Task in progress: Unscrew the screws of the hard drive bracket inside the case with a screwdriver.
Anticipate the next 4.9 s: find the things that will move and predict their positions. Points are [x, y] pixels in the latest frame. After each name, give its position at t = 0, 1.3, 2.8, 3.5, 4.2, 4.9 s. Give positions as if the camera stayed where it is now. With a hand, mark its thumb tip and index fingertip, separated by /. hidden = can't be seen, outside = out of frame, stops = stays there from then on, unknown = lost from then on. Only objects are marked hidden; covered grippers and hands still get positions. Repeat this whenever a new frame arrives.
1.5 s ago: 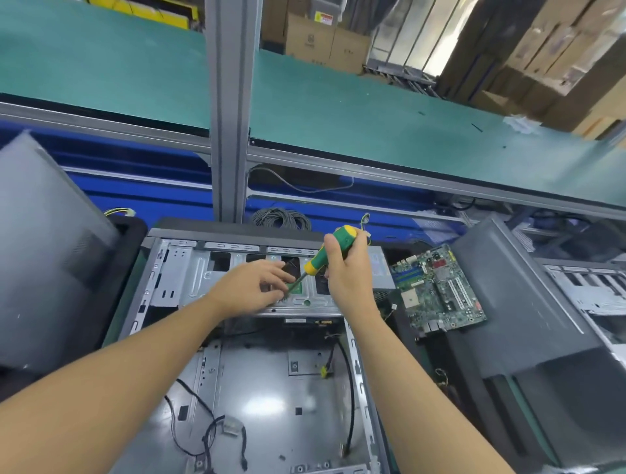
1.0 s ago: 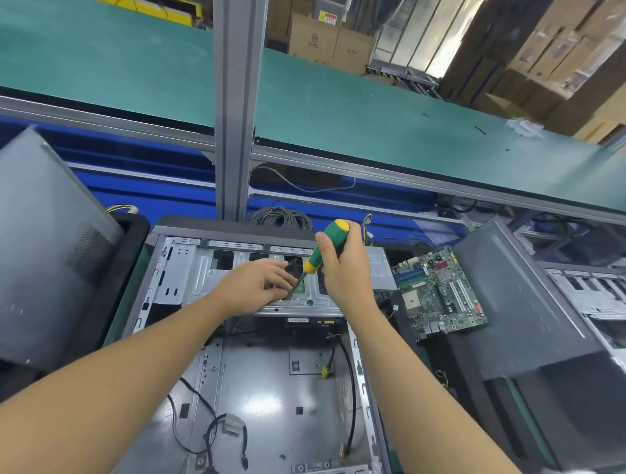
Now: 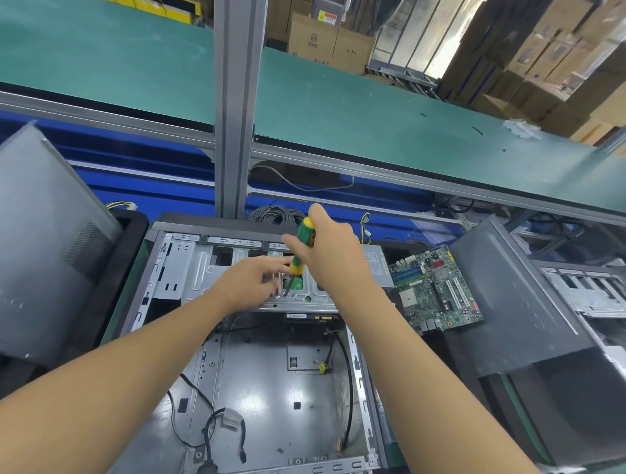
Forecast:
green and yellow screwdriver: [299, 257] [297, 266] stops
right hand: [282, 235]/[311, 230] [282, 238]/[297, 228] [298, 227]/[310, 228] [292, 226]/[304, 227] [284, 221]/[300, 223] [285, 229]/[301, 215]

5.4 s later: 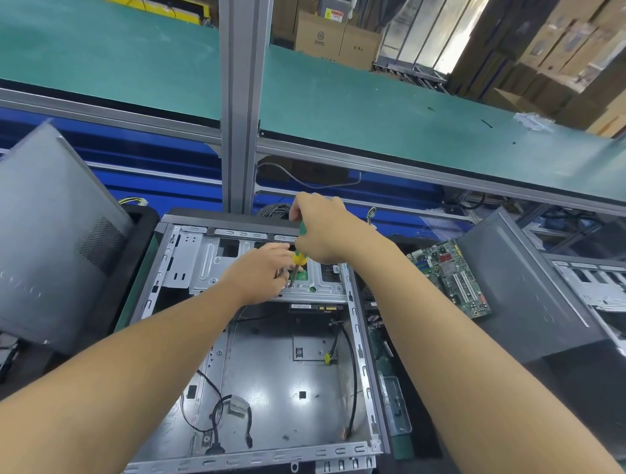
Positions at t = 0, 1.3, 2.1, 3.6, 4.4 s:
left hand: [283, 271]/[300, 268] [281, 273]/[288, 276] [284, 270]/[296, 268] stops
right hand: [305, 237]/[296, 219] [291, 238]/[290, 221] [289, 231]/[302, 213] [297, 218]/[307, 217] [303, 220]/[309, 214]

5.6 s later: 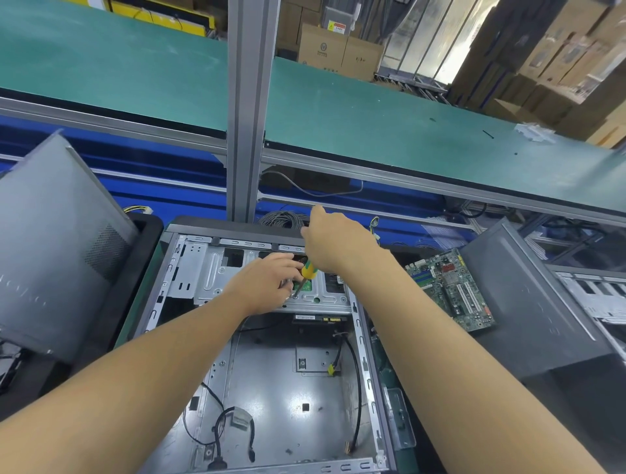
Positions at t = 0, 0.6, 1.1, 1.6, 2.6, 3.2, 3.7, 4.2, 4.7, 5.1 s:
green and yellow screwdriver: [309, 270] [309, 266] [307, 268] [309, 269] [305, 269] [306, 269] [310, 266] [339, 252] [454, 275] [467, 325]
left hand: [287, 282]/[302, 280] [288, 282]/[302, 282] [289, 287]/[298, 289] [291, 296]/[296, 297] [290, 298]/[295, 298] [290, 298]/[296, 299] [296, 297]/[296, 296] [311, 282]/[311, 284] [410, 315]/[409, 314] [414, 387]/[418, 395]
right hand: [311, 229]/[318, 227] [304, 222]/[317, 222] [295, 227]/[317, 217] [296, 224]/[316, 215] [295, 241]/[308, 225] [300, 238]/[303, 226] [307, 237]/[308, 226] [350, 222]/[350, 216] [479, 256]/[480, 255] [486, 306]/[485, 305]

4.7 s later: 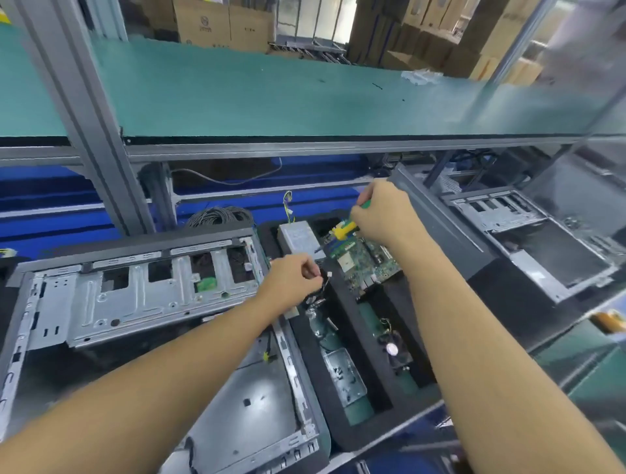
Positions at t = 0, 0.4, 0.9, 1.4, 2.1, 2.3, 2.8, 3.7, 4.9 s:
green and yellow screwdriver: [343, 231] [372, 272] [371, 247] [286, 219] [249, 228] [248, 228] [246, 228] [249, 229] [243, 234]
left hand: [319, 280]/[318, 279] [346, 343]/[352, 349] [349, 301]/[345, 311] [223, 254]/[242, 247] [241, 260]/[246, 253] [242, 260]/[248, 254] [240, 260]/[248, 254] [220, 257]/[235, 260] [208, 253]/[228, 255]
right hand: [359, 206]/[361, 205] [384, 250]/[384, 249] [379, 224]/[385, 220] [283, 180]/[292, 183] [238, 198]/[248, 199] [236, 194]/[248, 196] [230, 196]/[242, 196] [244, 205]/[247, 201] [242, 219]/[234, 214]

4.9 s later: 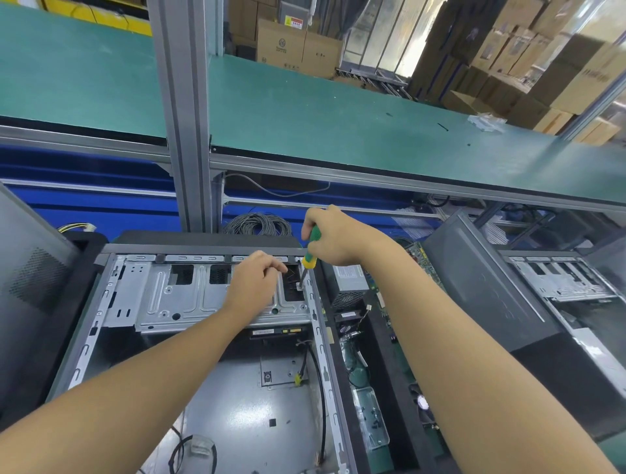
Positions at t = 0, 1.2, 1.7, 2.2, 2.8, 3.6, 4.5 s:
left hand: [268, 267]/[286, 273] [275, 314]/[269, 314] [274, 313]/[276, 313] [277, 316]/[276, 312] stops
right hand: [313, 244]/[306, 238] [291, 227]/[300, 225] [311, 232]/[320, 224] [309, 220]/[317, 216] [302, 216]/[319, 221] [306, 222]/[317, 215] [311, 217]/[315, 221]

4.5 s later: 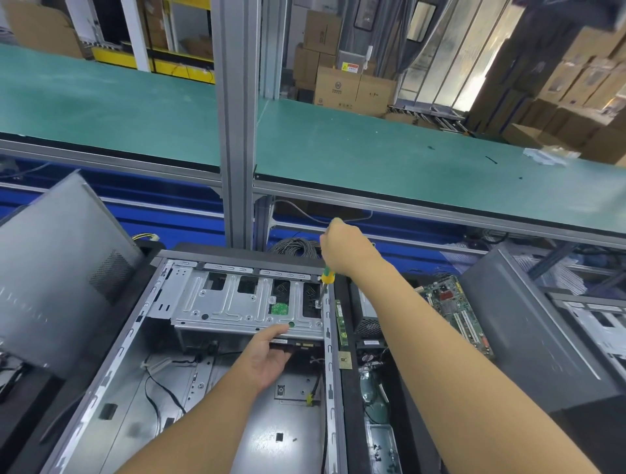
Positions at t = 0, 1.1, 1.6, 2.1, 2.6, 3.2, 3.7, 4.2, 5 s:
left hand: [294, 329]/[296, 323] [293, 328]/[299, 325] [294, 328]/[297, 324] [293, 329]/[296, 325] [294, 327]/[298, 325] [296, 347]/[299, 341] stops
right hand: [329, 238]/[333, 242] [331, 247]/[336, 239] [324, 241]/[348, 224] [332, 257]/[335, 247] [329, 250]/[339, 244] [327, 249]/[336, 239] [322, 251]/[334, 239] [322, 251]/[334, 242] [317, 243]/[328, 246]

